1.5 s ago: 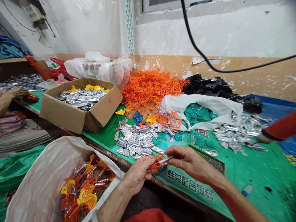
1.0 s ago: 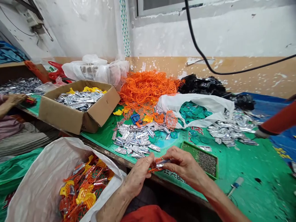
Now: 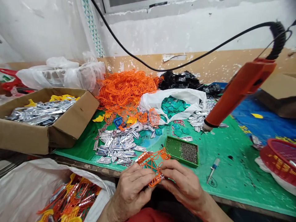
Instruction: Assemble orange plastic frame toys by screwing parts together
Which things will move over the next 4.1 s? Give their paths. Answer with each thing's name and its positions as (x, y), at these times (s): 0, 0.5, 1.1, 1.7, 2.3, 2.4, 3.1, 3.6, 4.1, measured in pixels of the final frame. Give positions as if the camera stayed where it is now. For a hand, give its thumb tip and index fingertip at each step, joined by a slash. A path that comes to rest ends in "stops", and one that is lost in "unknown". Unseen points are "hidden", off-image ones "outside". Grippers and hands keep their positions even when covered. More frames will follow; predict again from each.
orange plastic toy car frame: (153, 165) (156, 164) (156, 170) (160, 169) (160, 170) (159, 169) (158, 169) (157, 171) (149, 174)
silver toy side panel: (156, 180) (158, 180) (160, 188) (163, 187) (162, 183) (161, 182) (160, 183) (159, 184) hidden
left hand: (153, 181)/(159, 179) (155, 181)/(162, 178) (151, 188)/(161, 185) (157, 187)/(165, 184) (154, 185)/(161, 188) (153, 185)/(160, 187) (151, 185)/(159, 186) (153, 183)/(159, 188) (151, 178)/(151, 185)
right hand: (162, 181)/(159, 178) (162, 181)/(161, 179) (165, 189)/(163, 185) (167, 184)/(162, 186) (172, 186)/(165, 179) (170, 186)/(164, 178) (168, 186)/(162, 178) (160, 185)/(159, 189) (147, 173)/(151, 178)

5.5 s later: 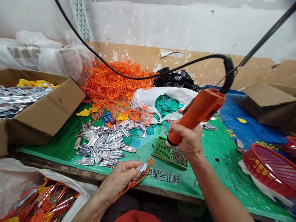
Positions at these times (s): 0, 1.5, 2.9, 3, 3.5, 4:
orange electric screwdriver: (195, 115) (182, 121) (182, 131) (183, 131) (188, 140) (205, 118)
left hand: (142, 173)/(148, 174) (142, 175)/(149, 175) (144, 175)/(150, 175) (144, 176)/(150, 176) (145, 178)/(151, 176) (139, 166)/(138, 168)
right hand: (171, 123)/(176, 114) (163, 129)/(165, 129) (156, 146)/(164, 119) (155, 146)/(164, 120) (153, 153)/(162, 129) (176, 128)/(183, 117)

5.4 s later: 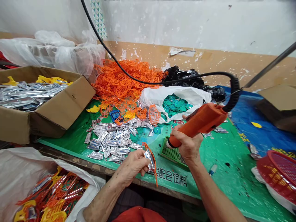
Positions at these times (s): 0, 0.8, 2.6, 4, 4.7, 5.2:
orange plastic toy car frame: (151, 162) (153, 162) (153, 162) (144, 161) (134, 168) (118, 156)
orange electric screwdriver: (197, 123) (214, 137) (204, 150) (243, 121) (260, 103) (260, 103)
left hand: (151, 162)/(151, 162) (154, 161)/(156, 162) (153, 161)/(153, 163) (143, 152)/(147, 152) (131, 153)/(133, 149) (108, 145)/(119, 147)
right hand: (174, 130)/(177, 132) (178, 148)/(188, 119) (157, 157)/(163, 136) (209, 122)/(222, 119) (139, 124)/(139, 121) unknown

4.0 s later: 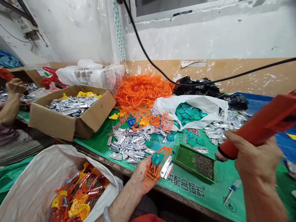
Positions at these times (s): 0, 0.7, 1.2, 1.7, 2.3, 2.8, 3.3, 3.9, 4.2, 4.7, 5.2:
orange plastic toy car frame: (158, 165) (149, 170) (135, 157) (143, 157) (144, 160) (147, 173) (146, 161) (156, 160) stops
orange electric screwdriver: (258, 128) (268, 111) stops
yellow plastic toy hood: (144, 121) (144, 121) (144, 121) (144, 120) (161, 150) (161, 150) (163, 144) (171, 165) (173, 167) (173, 168) (174, 171)
left hand: (156, 157)/(161, 157) (146, 155)/(148, 152) (127, 147)/(136, 150) (141, 157)/(142, 147) (141, 151)/(144, 148) (142, 156)/(145, 154) (151, 163)/(151, 147) (157, 178)/(169, 157) (160, 178)/(170, 161) (163, 178)/(171, 163) (163, 184)/(173, 166)
right hand: (223, 130)/(239, 127) (153, 131)/(153, 128) unknown

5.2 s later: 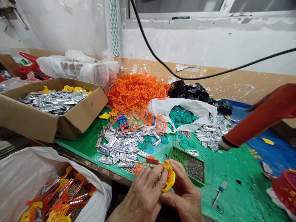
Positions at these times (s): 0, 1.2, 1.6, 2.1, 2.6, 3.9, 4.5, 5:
orange plastic toy car frame: (149, 165) (153, 219) (151, 209) (155, 204) (156, 201) (158, 201) (159, 202) (160, 205)
orange electric screwdriver: (260, 116) (260, 116) (260, 116) (260, 116) (231, 127) (206, 131) (223, 129) (237, 144)
yellow plastic toy hood: (169, 176) (165, 190) (163, 185) (166, 177) (165, 174) (164, 173) (165, 174) (165, 176)
left hand: (157, 190)/(168, 171) (161, 178)/(162, 190) (166, 191)/(167, 191) (165, 183)/(165, 186) (165, 180)/(164, 183) (165, 180)/(166, 184) (167, 181)/(165, 183) (168, 183)/(169, 185)
right hand: (163, 195)/(171, 166) (162, 183)/(167, 182) (158, 182)/(163, 184) (247, 137)/(285, 126) (198, 130)/(202, 127) (183, 135)/(185, 135) (193, 134)/(196, 130) (196, 156)/(205, 137)

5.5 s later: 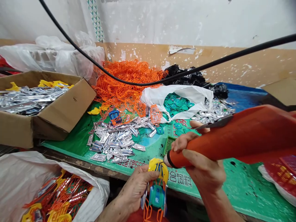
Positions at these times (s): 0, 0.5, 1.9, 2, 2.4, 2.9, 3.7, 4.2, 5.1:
orange plastic toy car frame: (156, 196) (156, 197) (156, 195) (157, 195) (157, 195) (155, 191) stops
orange electric screwdriver: (234, 138) (228, 143) (204, 122) (203, 122) (201, 123) (213, 121) (233, 145) (229, 148) (229, 120)
yellow plastic toy hood: (158, 169) (158, 169) (158, 167) (158, 167) (158, 167) (154, 163) stops
left hand: (163, 173)/(165, 174) (164, 175)/(165, 176) (162, 172)/(163, 174) (163, 172)/(164, 175) (163, 172)/(163, 175) (160, 166)/(161, 168) stops
right hand: (181, 148)/(192, 123) (178, 151)/(189, 127) (178, 128)/(182, 126) (178, 127)/(182, 125) (177, 127)/(180, 127) (185, 126)/(189, 125) (187, 153)/(199, 131) (181, 155)/(192, 133) (192, 127)/(201, 120)

